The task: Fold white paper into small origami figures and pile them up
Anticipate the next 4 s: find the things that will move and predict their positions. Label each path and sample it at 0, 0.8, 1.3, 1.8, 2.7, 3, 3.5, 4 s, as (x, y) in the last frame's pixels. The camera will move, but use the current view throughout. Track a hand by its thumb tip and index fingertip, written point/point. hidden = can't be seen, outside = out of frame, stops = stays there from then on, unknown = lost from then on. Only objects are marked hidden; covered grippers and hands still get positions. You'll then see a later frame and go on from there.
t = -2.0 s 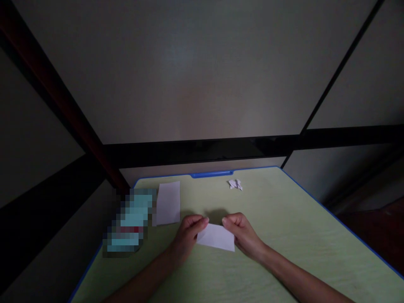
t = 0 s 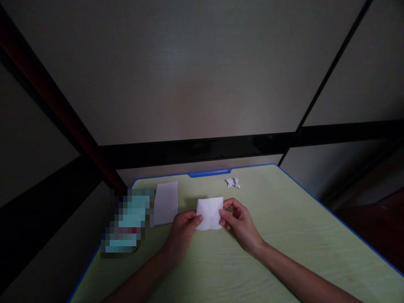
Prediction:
white origami paper: (210, 214) (209, 213) (208, 209) (208, 209) (210, 228) (214, 223) (216, 223) (210, 230)
left hand: (204, 217)/(206, 220) (208, 222)/(207, 214) (195, 209)/(192, 206) (196, 211)/(195, 206) (205, 216)/(200, 212) (207, 218)/(201, 212) (206, 219)/(206, 217) (207, 222)/(206, 219)
right hand: (219, 210)/(224, 211) (222, 215)/(215, 209) (225, 204)/(219, 216) (225, 204)/(219, 215) (219, 218)/(228, 209) (219, 215)/(226, 214) (220, 214)/(227, 212) (218, 223)/(219, 216)

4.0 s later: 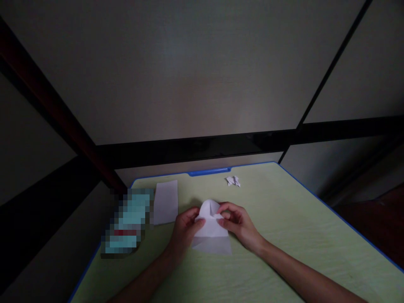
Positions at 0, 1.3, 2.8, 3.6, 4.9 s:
white origami paper: (211, 229) (215, 240) (214, 233) (215, 238) (204, 214)
left hand: (208, 221)/(207, 217) (209, 229)/(211, 223) (201, 212)/(201, 223) (208, 219)/(208, 223) (210, 220)/(207, 215)

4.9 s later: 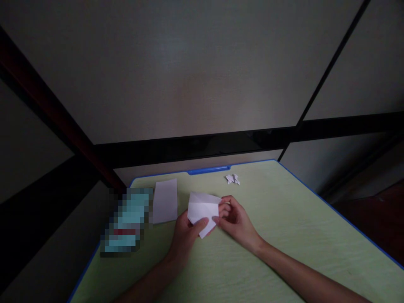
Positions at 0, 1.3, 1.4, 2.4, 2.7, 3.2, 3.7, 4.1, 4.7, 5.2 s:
white origami paper: (204, 212) (212, 218) (212, 219) (215, 217) (216, 217) (214, 214) (212, 219) (206, 224) (204, 226) (210, 231)
left hand: (210, 218)/(206, 213) (208, 217)/(207, 210) (208, 218)/(206, 211) (207, 219)/(206, 213) (207, 218)/(206, 213) (207, 214)/(206, 215) (204, 213)/(206, 219) (201, 209)/(204, 216) (202, 209)/(203, 217) (206, 213)/(206, 223)
right hand: (215, 219)/(220, 205) (216, 212)/(216, 221) (213, 216)/(215, 222) (216, 211)/(217, 219) (216, 211)/(217, 218) (220, 208)/(219, 219) (220, 212)/(210, 207) (221, 221)/(206, 211) (221, 228)/(203, 221) (220, 213)/(219, 220)

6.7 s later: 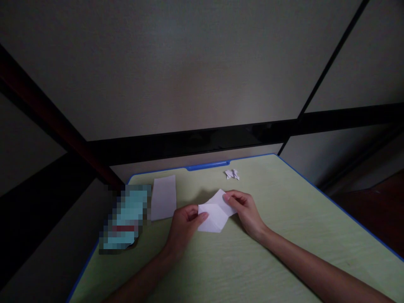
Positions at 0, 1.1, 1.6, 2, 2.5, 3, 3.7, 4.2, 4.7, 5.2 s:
white origami paper: (215, 212) (211, 217) (213, 219) (219, 215) (219, 217) (218, 218) (216, 227) (217, 226) (212, 229) (213, 232)
left hand: (209, 212)/(207, 214) (207, 216)/(204, 221) (209, 217)/(210, 215) (213, 217)/(215, 209) (210, 218)/(217, 209) (211, 213)/(216, 214) (209, 213)/(208, 226) (211, 215)/(209, 229) (210, 215)/(211, 225) (211, 217)/(212, 226)
right hand: (223, 197)/(222, 200) (212, 214)/(215, 216) (215, 208)/(218, 218) (219, 205)/(219, 211) (220, 204)/(220, 213) (219, 205)/(219, 210) (222, 218)/(217, 220) (223, 216)/(222, 222) (223, 219)/(216, 221) (220, 219)/(214, 221)

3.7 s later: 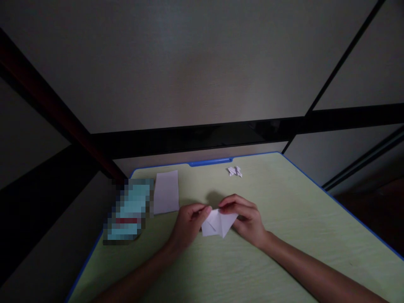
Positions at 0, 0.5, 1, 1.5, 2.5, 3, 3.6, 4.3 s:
left hand: (212, 209)/(210, 221) (213, 211)/(211, 224) (212, 211)/(214, 220) (213, 213)/(214, 221) (212, 216)/(220, 212) (219, 217)/(222, 210) (211, 217)/(220, 207) (211, 209)/(212, 202)
right hand: (224, 214)/(220, 216) (226, 211)/(224, 218) (225, 215)/(219, 217) (223, 215)/(217, 217) (220, 218)/(218, 215) (221, 216)/(219, 217) (222, 223)/(208, 214) (225, 225)/(207, 213)

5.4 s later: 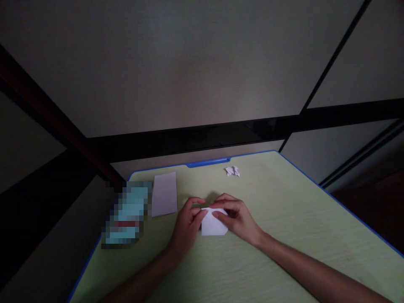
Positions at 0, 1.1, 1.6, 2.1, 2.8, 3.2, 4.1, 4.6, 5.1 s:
white origami paper: (214, 221) (212, 210) (212, 216) (214, 220) (215, 220) (214, 209) (208, 209) (213, 212) (214, 211)
left hand: (207, 210)/(204, 204) (201, 206)/(202, 205) (204, 209)/(201, 205) (208, 212)/(208, 206) (210, 215)/(210, 227) (208, 208)/(209, 214) (203, 204)/(203, 213) (208, 207)/(206, 219) (208, 207)/(207, 217)
right hand: (213, 214)/(208, 210) (210, 221)/(217, 199) (213, 217)/(214, 206) (214, 207)/(218, 212) (209, 222)/(213, 209) (210, 221)/(218, 194) (215, 211)/(216, 214) (212, 217)/(211, 209) (212, 216)/(211, 209)

